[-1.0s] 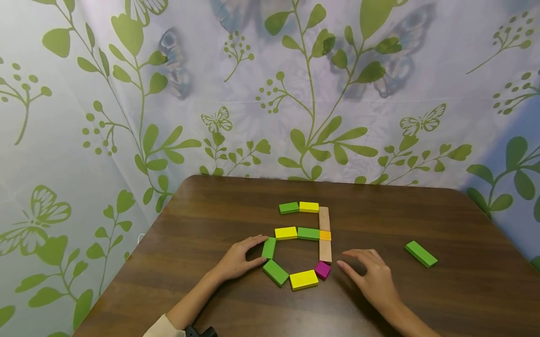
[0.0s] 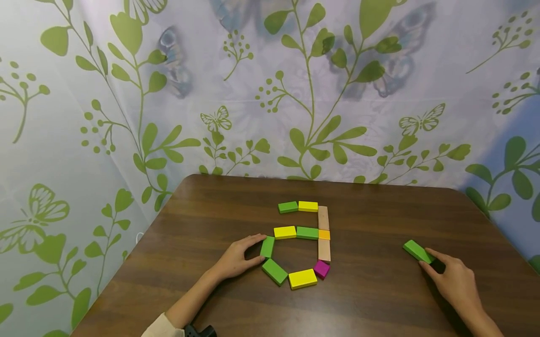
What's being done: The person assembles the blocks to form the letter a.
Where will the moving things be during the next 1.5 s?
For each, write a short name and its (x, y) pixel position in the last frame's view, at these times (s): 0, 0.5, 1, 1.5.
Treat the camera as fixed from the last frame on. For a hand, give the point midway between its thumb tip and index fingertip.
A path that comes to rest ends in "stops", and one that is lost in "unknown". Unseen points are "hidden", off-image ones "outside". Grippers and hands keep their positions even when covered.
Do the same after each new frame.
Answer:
green rectangular block: (419, 252) (380, 256) (349, 273) (343, 272)
right hand: (429, 258) (392, 262) (359, 276) (353, 275)

